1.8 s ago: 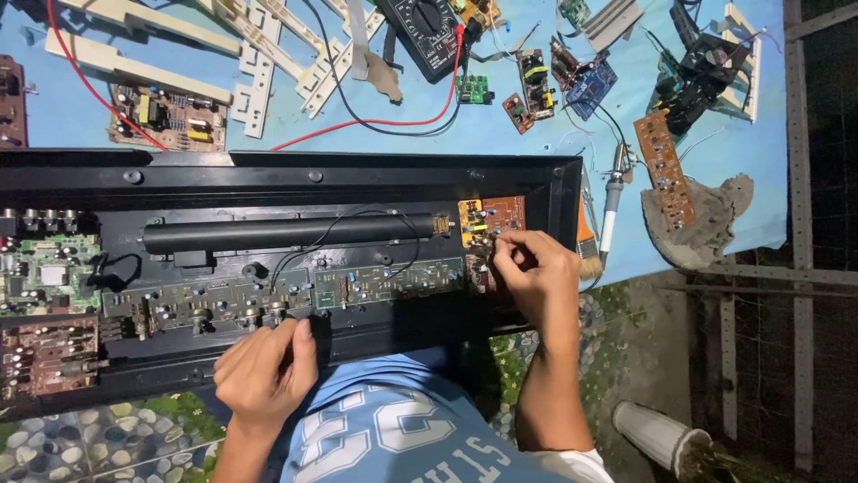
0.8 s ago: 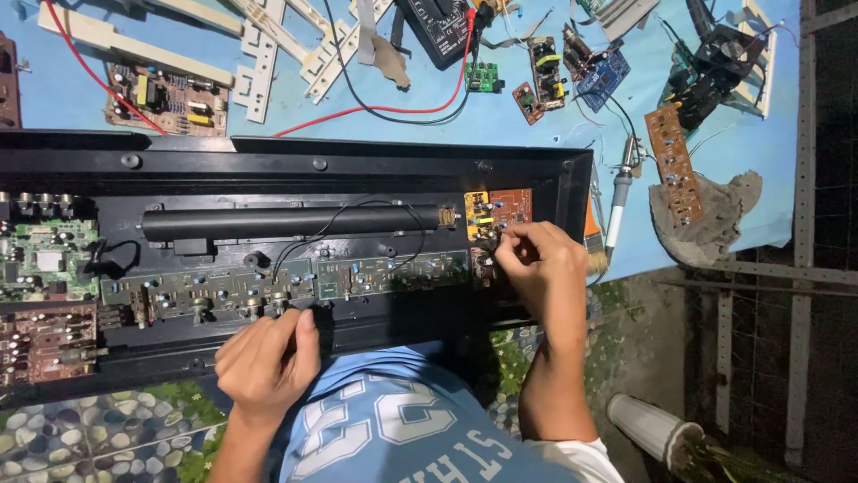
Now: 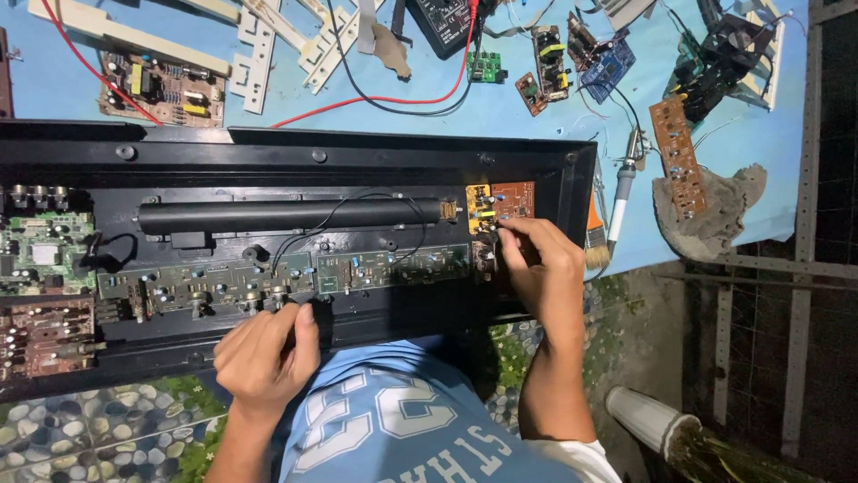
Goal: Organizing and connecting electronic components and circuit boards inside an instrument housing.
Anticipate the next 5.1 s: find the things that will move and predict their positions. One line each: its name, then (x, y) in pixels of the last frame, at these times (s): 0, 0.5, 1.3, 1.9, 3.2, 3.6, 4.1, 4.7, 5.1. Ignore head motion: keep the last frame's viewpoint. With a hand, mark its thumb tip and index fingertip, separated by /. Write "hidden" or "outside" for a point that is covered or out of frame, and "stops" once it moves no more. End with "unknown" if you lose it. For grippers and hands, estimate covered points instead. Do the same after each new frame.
left hand: (302, 306)/(302, 315) (300, 307)/(300, 316) (290, 305)/(293, 309) (288, 304)/(292, 311) (274, 301)/(269, 302) (278, 301)/(275, 307) (284, 304)/(280, 309) stops
right hand: (504, 234)/(501, 223) (509, 249)/(507, 223) (514, 247)/(511, 231) (508, 246)/(506, 244) (510, 248)/(508, 245) (505, 247)/(502, 243) (509, 250)/(503, 251) (507, 263)/(507, 249) (488, 265)/(503, 248)

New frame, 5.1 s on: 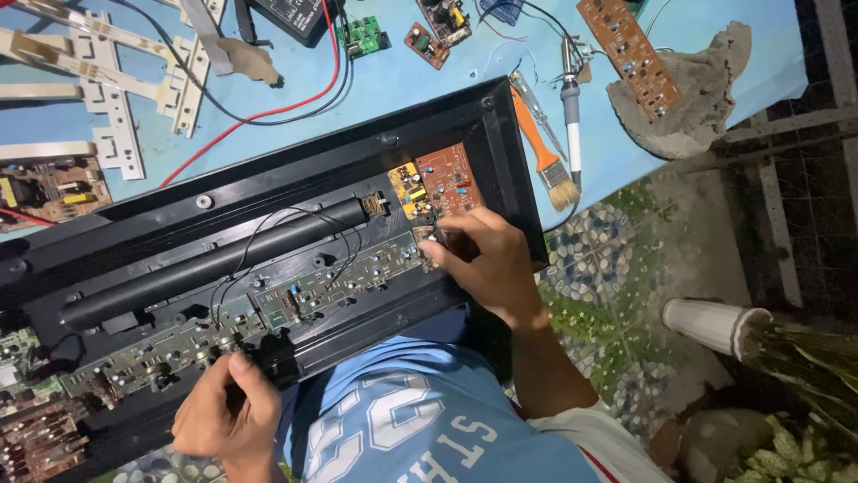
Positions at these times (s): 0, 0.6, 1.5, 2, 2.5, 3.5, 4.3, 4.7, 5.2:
left hand: (232, 353)/(238, 358) (232, 354)/(238, 356) (231, 354)/(240, 358) (230, 354)/(239, 358) (231, 355)/(240, 357) (257, 362)/(265, 365) (435, 316)/(415, 262) stops
right hand: (424, 248)/(439, 224) (426, 244)/(438, 224) (430, 269)/(447, 243) (429, 264)/(438, 241) (437, 233)/(439, 206) (440, 219)/(432, 209) (436, 212)/(430, 204) (434, 217)/(425, 203) (436, 220)/(434, 196)

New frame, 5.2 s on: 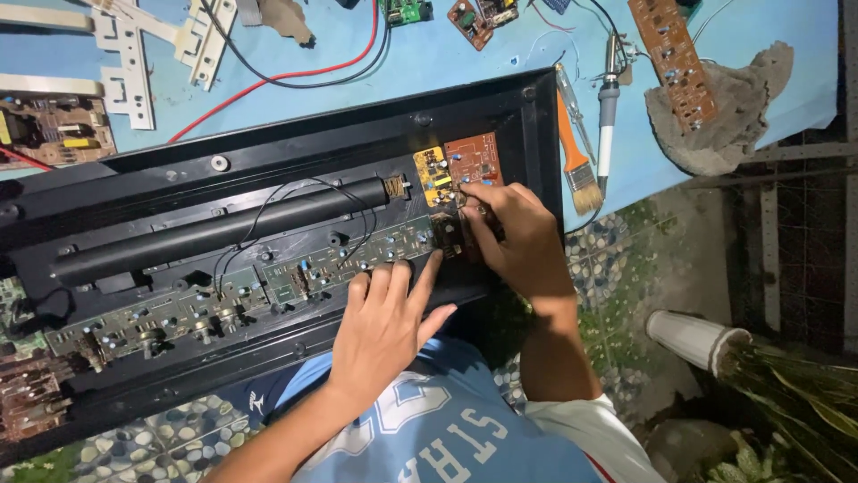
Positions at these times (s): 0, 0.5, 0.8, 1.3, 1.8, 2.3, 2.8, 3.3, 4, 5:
left hand: (452, 308)/(436, 250) (453, 307)/(435, 250) (454, 306)/(434, 252) (426, 317)/(420, 297) (354, 326)/(358, 320) (420, 304)/(429, 279) (447, 287)/(441, 260) (448, 287)/(443, 248) (448, 290)/(446, 245) (441, 295)/(441, 275)
right hand: (468, 213)/(469, 188) (468, 227)/(471, 211) (452, 238)/(456, 222) (444, 236)/(452, 221) (456, 238)/(469, 213) (466, 202)/(469, 194) (462, 195)/(465, 188) (457, 199)/(459, 185) (468, 208)/(468, 193) (457, 286)/(463, 284)

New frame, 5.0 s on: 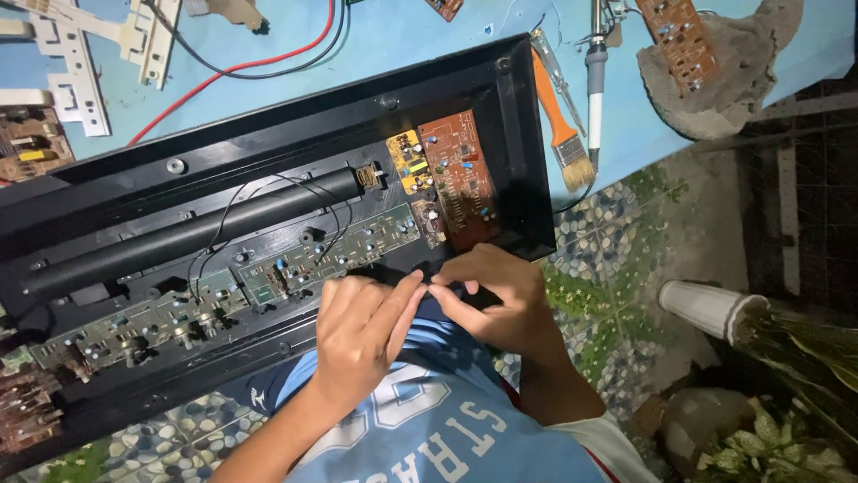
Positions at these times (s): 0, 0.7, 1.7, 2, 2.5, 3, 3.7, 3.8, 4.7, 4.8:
left hand: (420, 291)/(416, 271) (432, 313)/(436, 301) (428, 315)/(428, 307) (413, 312)/(417, 305) (389, 312)/(397, 308) stops
right hand: (435, 281)/(439, 279) (458, 321)/(453, 324) (460, 305)/(451, 304) (443, 250)/(446, 233) (428, 232)/(434, 221) (424, 239)/(445, 232) (421, 243)/(435, 231) (420, 242)/(435, 231) (425, 248)/(436, 236) (424, 252)/(439, 235)

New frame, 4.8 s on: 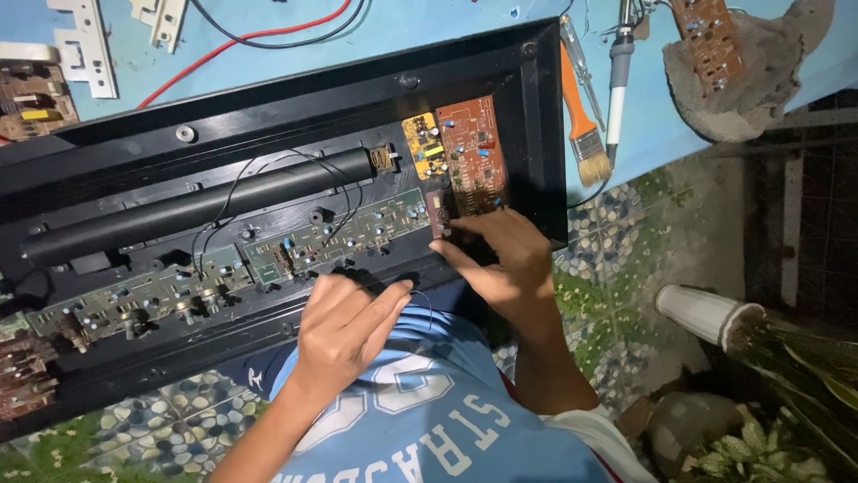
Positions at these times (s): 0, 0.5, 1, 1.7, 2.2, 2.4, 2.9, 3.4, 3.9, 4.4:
small dark brown circuit board: (440, 212) (442, 212) (445, 214) (440, 215) (437, 209) (434, 212) (427, 214) (415, 216) (404, 238) (404, 238)
left hand: (399, 293)/(409, 289) (399, 294)/(409, 288) (412, 294)/(422, 291) (440, 254)/(448, 228) (437, 239)/(448, 216) (436, 236)/(447, 214) (442, 236)/(439, 214) (443, 236)/(426, 207) (442, 205)/(425, 167) (429, 200)/(428, 165)
right hand: (437, 239)/(453, 223) (448, 238)/(459, 223) (434, 302)/(438, 289) (476, 180)/(479, 180) (462, 162)/(462, 160) (458, 163)/(459, 163) (451, 167)/(454, 172) (445, 161)/(450, 171) (443, 162)/(448, 166) (434, 164)/(435, 164)

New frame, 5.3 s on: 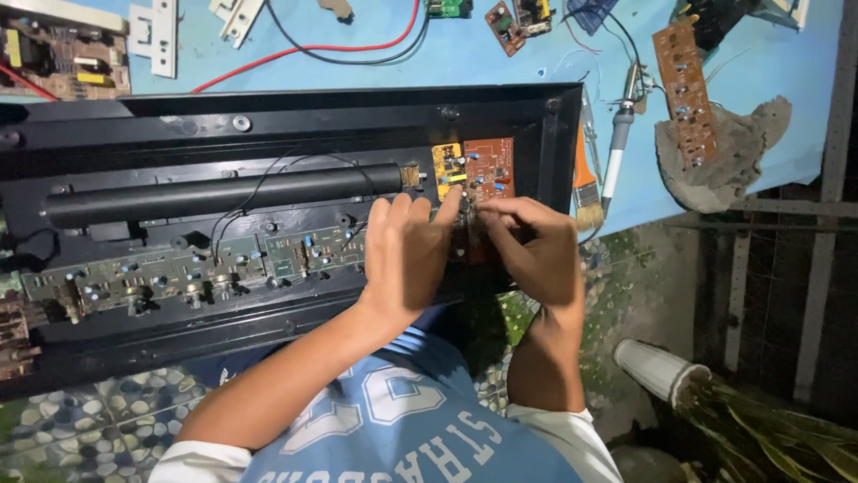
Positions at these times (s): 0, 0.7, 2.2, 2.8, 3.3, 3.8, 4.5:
left hand: (434, 217)/(454, 190) (427, 212)/(459, 191) (425, 220)/(462, 185) (426, 259)/(446, 234) (418, 267)/(445, 237) (418, 268)/(445, 236) (425, 265)/(443, 235)

